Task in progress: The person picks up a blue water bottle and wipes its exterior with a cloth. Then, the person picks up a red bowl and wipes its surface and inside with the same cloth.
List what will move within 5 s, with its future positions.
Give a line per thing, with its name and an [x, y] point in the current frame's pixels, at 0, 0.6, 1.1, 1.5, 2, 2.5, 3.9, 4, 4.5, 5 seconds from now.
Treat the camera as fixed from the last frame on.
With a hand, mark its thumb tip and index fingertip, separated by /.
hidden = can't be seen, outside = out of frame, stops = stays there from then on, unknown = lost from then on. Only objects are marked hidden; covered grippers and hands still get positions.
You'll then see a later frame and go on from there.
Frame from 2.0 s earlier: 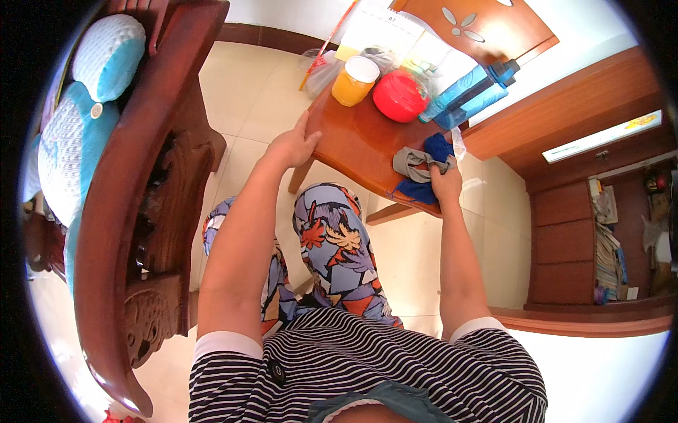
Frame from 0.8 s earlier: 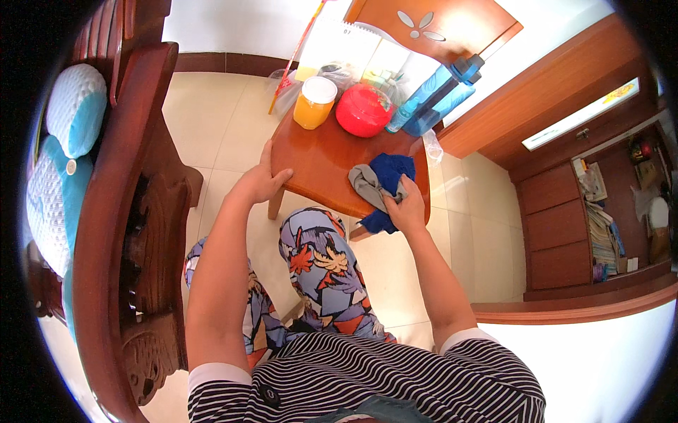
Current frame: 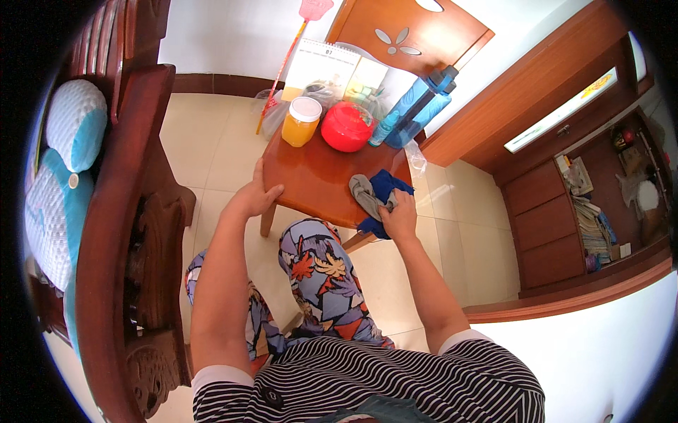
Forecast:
blue water bottle with gray cap: [420, 111] [421, 111] [419, 113] [453, 121] [403, 153] [298, 160] [250, 165] [252, 173] [254, 161] [245, 177]
gray and blue cloth: [376, 198] [382, 213] [382, 213] [382, 213] [382, 213] [382, 213] [248, 148] [234, 122] [248, 221] [253, 239]
left hand: [280, 188]/[257, 159] [283, 188]/[259, 157] [282, 189]/[257, 157] [285, 187]/[261, 158] [313, 194]/[293, 154] [327, 204]/[277, 150] [238, 187]/[240, 151] [233, 191]/[244, 154] [229, 182]/[257, 168] [187, 198]/[261, 159]
right hand: [377, 207]/[392, 189] [434, 71]/[471, 75] [450, 87]/[457, 97] [499, 94]/[489, 96] [464, 86]/[445, 88] [310, 104]/[305, 84] [239, 149]/[247, 113] [232, 120]/[242, 88] [263, 236]/[249, 214] [262, 271]/[251, 247]

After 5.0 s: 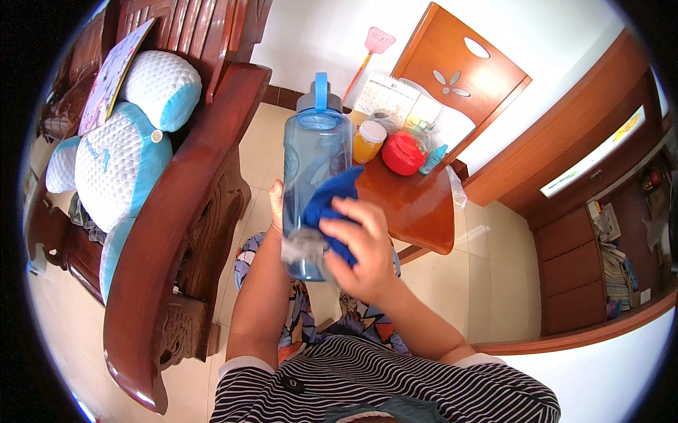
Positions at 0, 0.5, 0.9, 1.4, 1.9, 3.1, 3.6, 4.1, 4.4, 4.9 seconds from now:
blue water bottle with gray cap: [317, 178] [305, 184] [292, 185] [316, 177] [311, 185] [326, 185] [329, 198] [321, 189] [344, 155] [325, 163]
gray and blue cloth: [323, 224] [331, 153] [303, 221] [338, 180] [333, 215] [376, 155] [379, 154] [342, 155] [326, 177] [377, 175]
left hand: [270, 179]/[333, 165] [247, 162]/[301, 135] [257, 172]/[311, 153] [284, 174]/[313, 161] [269, 174]/[303, 169] [327, 207]/[308, 157] [316, 210]/[322, 169] [332, 211]/[301, 156] [333, 211]/[316, 169] [330, 200]/[297, 147]
right hand: [327, 250]/[326, 224] [326, 158]/[336, 134] [309, 244]/[312, 211] [340, 188]/[351, 165] [335, 226]/[343, 197] [376, 145]/[381, 135] [378, 157]/[388, 148] [345, 163]/[351, 143] [290, 197]/[283, 181] [386, 175]/[394, 153]

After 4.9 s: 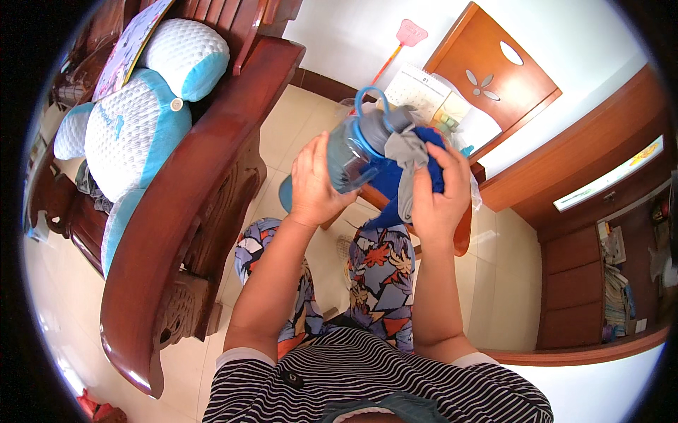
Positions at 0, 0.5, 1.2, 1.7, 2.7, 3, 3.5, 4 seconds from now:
blue water bottle with gray cap: [353, 150] [347, 133] [372, 160] [376, 163] [353, 152] [359, 149] [343, 147] [390, 232]
gray and blue cloth: [409, 169] [385, 191] [422, 177] [426, 190] [399, 180] [384, 163] [454, 211] [473, 249]
left hand: [353, 188]/[326, 130] [359, 173]/[312, 125] [370, 203]/[337, 138] [370, 199]/[343, 139] [357, 180]/[331, 130] [366, 184]/[328, 131] [360, 179]/[318, 128] [369, 221]/[386, 210]
right hand: [418, 170]/[429, 148] [396, 194]/[398, 176] [426, 151]/[426, 132] [423, 177]/[423, 164] [401, 183]/[412, 160] [394, 170]/[407, 146] [470, 198]/[481, 187] [479, 241]/[491, 227]

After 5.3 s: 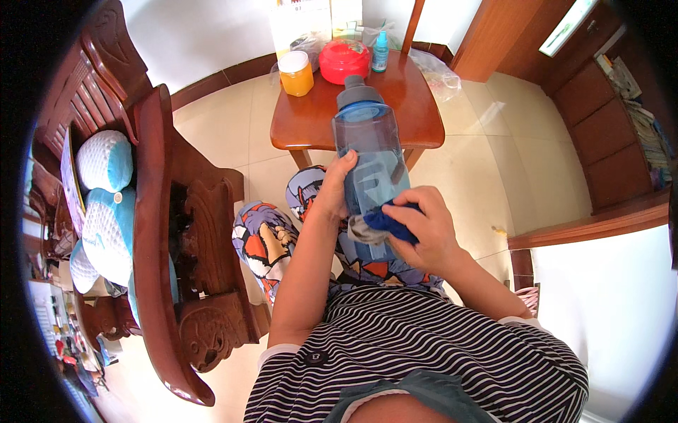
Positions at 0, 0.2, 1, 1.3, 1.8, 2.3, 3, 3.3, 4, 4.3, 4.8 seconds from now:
gray and blue cloth: [381, 224] [377, 177] [398, 198] [386, 188] [364, 154] [372, 145] [388, 217] [371, 122] [393, 218] [387, 207] [369, 160]
left hand: [349, 147]/[370, 149] [358, 152]/[366, 147] [346, 155]/[370, 144] [327, 141]/[362, 143] [333, 133]/[360, 135] [342, 139]/[367, 145] [342, 137]/[358, 144] [350, 138]/[366, 140] [335, 138]/[360, 134] [330, 140]/[356, 141] [336, 138]/[361, 139]
right hand: [391, 231]/[387, 206] [388, 185]/[388, 160] [400, 209]/[405, 184] [392, 194]/[395, 167] [372, 162]/[377, 140] [376, 156]/[384, 134] [392, 225]/[396, 201] [377, 138]/[386, 116] [400, 227]/[405, 200] [390, 215]/[398, 188] [376, 174]/[385, 149]

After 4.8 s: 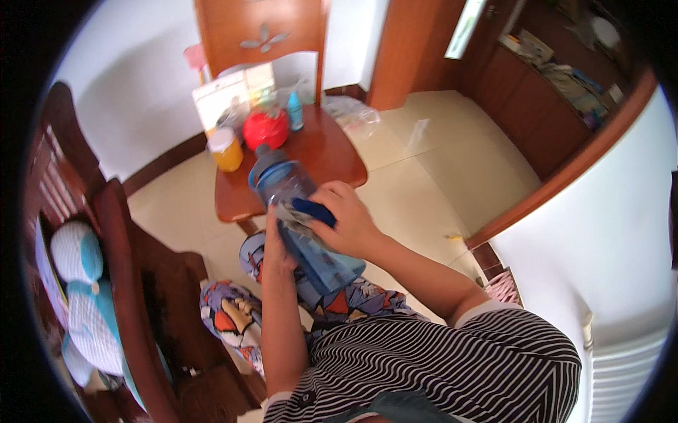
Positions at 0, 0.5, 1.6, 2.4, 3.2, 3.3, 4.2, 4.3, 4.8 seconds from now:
blue water bottle with gray cap: [303, 224] [325, 225] [296, 227] [319, 219] [319, 214] [316, 211] [320, 211] [318, 212] [310, 216]
gray and blue cloth: [305, 214] [306, 190] [319, 227] [264, 186] [295, 174] [315, 163] [340, 176] [341, 174] [312, 183]
left hand: [273, 201]/[297, 196] [287, 199]/[312, 197] [248, 227]/[288, 206] [295, 211]/[297, 195] [296, 204]/[298, 193] [295, 203]/[300, 192] [286, 204]/[303, 193] [287, 205]/[302, 194] [274, 207]/[298, 194]
right hand: [314, 224]/[316, 201] [314, 203]/[314, 178] [320, 227]/[320, 205] [276, 185]/[273, 168] [297, 174]/[297, 153] [309, 162]/[314, 146] [334, 178]/[335, 165] [334, 173]/[335, 164] [312, 180]/[312, 165]

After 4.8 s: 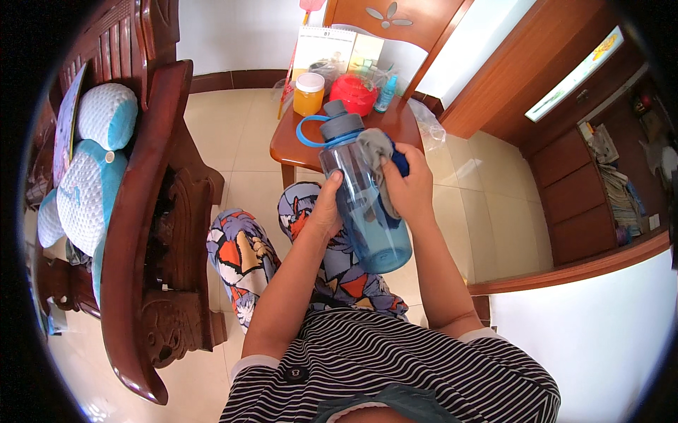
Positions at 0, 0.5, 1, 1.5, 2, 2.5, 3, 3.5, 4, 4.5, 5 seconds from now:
blue water bottle with gray cap: [362, 192] [352, 199] [357, 197] [362, 194] [352, 203] [361, 197] [366, 194] [376, 190] [375, 185] stops
gray and blue cloth: [382, 164] [384, 190] [395, 185] [391, 174] [389, 197] [400, 176] [344, 151] [407, 157] [412, 166] [391, 225] [414, 198]
left hand: [337, 168]/[358, 168] [310, 174]/[343, 167] [326, 171]/[354, 167] [340, 174]/[355, 168] [310, 174]/[347, 171] [336, 177]/[355, 174] [374, 182]/[357, 157] [382, 212]/[361, 165] [389, 217]/[361, 163] [391, 208]/[354, 161] [390, 220]/[358, 161]
right hand: [384, 162]/[390, 148] [384, 191]/[392, 177] [390, 186]/[393, 170] [382, 169]/[390, 160] [382, 196]/[386, 175] [391, 170]/[394, 163] [347, 158]/[365, 129] [404, 143]/[399, 139] [407, 157]/[407, 143] [389, 214]/[387, 202] [422, 175]/[416, 158]

